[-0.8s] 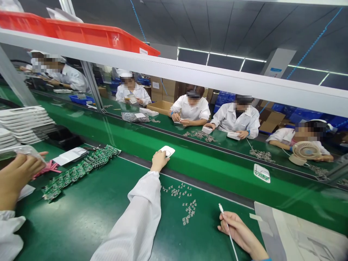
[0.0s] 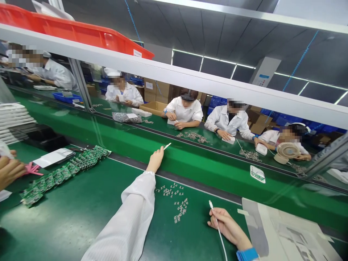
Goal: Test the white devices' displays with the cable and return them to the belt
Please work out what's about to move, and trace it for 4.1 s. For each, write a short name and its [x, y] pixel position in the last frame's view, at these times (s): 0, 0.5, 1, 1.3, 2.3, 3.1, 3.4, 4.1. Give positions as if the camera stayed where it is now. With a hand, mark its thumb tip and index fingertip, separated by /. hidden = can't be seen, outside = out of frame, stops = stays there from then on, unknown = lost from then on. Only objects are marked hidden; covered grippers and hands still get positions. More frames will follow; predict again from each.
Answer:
white device with LCD screen: [166, 147] [173, 151] [207, 175] [208, 176] [213, 179] [218, 189] [218, 190] [219, 193]
white cable: [212, 207] [208, 209] [224, 207] [222, 205] [225, 209] hidden hidden hidden
left hand: [165, 155]/[163, 150] [172, 152]/[170, 149] [199, 175]/[201, 172] [200, 176]/[201, 174] [206, 183]/[199, 181] [208, 194]/[204, 192] [208, 196]/[203, 194] [210, 199]/[203, 198]
right hand: [213, 210]/[211, 215] [209, 208]/[206, 214] [225, 209]/[217, 205] [223, 210]/[215, 204] [226, 210]/[219, 217] [232, 216]/[224, 222] stops

